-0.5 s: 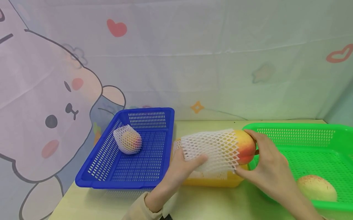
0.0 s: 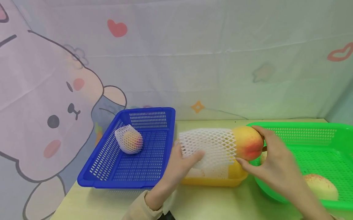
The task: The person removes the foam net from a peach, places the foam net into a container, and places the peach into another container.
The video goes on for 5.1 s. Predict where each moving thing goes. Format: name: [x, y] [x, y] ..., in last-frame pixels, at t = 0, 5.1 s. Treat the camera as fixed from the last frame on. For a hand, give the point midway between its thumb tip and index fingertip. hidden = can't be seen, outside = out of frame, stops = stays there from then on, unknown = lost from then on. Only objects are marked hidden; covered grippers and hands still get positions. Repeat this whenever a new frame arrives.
white foam net: [207, 149] [225, 155]
left hand: [198, 142] [233, 166]

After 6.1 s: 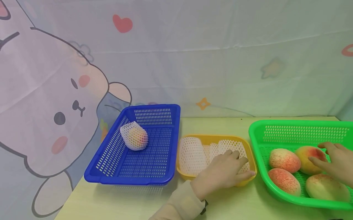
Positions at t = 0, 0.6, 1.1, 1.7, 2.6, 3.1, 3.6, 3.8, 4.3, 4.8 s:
left hand: [245, 165] [245, 167] [247, 166] [246, 164] [237, 171] [225, 176] [208, 178] [202, 175] [188, 168] [176, 163]
right hand: [304, 147] [300, 147] [296, 147] [282, 148] [257, 151] [252, 152] [250, 152] stops

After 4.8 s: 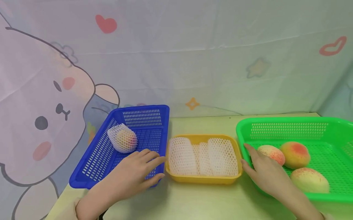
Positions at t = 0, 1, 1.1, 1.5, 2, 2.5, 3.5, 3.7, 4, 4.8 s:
white foam net: [122, 138] [122, 138] [122, 138] [122, 138] [122, 138] [122, 138] [128, 143] [129, 143] [129, 143] [132, 143]
left hand: [165, 164] [149, 146] [148, 144] [142, 137] [138, 136] [134, 137] [134, 139] [134, 140] [135, 140] [137, 139]

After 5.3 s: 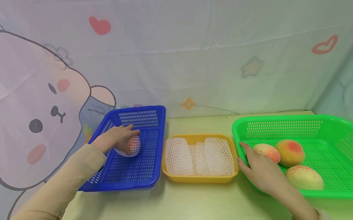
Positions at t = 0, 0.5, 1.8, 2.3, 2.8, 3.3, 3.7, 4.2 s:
yellow-red peach: [130, 144] [133, 142] [135, 140] [135, 141] [141, 144] [148, 144] [152, 144] [155, 144]
white foam net: [129, 145] [133, 143] [136, 141] [136, 143] [142, 144] [150, 144] [155, 144] [157, 145]
left hand: [138, 140] [140, 138] [141, 137] [141, 140] [146, 142] [153, 143] [157, 143] [161, 141]

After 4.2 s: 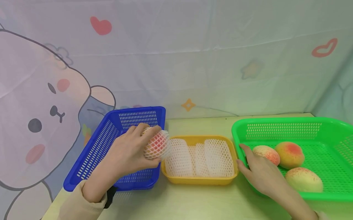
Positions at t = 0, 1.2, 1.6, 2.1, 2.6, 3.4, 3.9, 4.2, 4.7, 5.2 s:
yellow-red peach: [154, 145] [176, 151] [180, 153] [186, 156] [192, 161] [203, 168] [202, 167] [206, 168] [209, 170] [212, 170]
white foam net: [157, 145] [179, 152] [183, 153] [189, 156] [196, 162] [208, 170] [209, 173] [213, 175] [215, 178] [215, 179]
left hand: [160, 142] [180, 147] [184, 148] [190, 150] [196, 156] [205, 163] [206, 159] [209, 163] [211, 167] [212, 167]
right hand: [233, 148] [233, 149] [232, 148] [232, 150] [230, 152] [218, 166] [217, 166] [215, 171] [212, 176] [210, 175]

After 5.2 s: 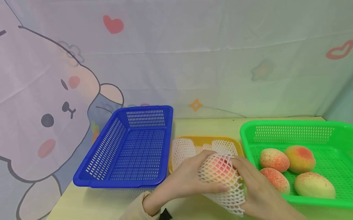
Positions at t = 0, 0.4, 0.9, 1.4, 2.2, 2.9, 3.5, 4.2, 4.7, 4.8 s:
yellow-red peach: [220, 170] [222, 171] [226, 170] [231, 168] [240, 163] [250, 156] [256, 151] [269, 143] [283, 140] [286, 140]
white foam net: [222, 180] [222, 180] [221, 178] [223, 175] [224, 169] [224, 163] [219, 157] [208, 142] [203, 141] [202, 142]
left hand: [219, 168] [218, 167] [217, 164] [215, 161] [211, 159] [205, 157] [201, 154] [195, 152] [192, 154] [193, 154]
right hand: [218, 176] [219, 178] [222, 175] [224, 171] [231, 164] [241, 157] [247, 149] [262, 144] [275, 141] [278, 141]

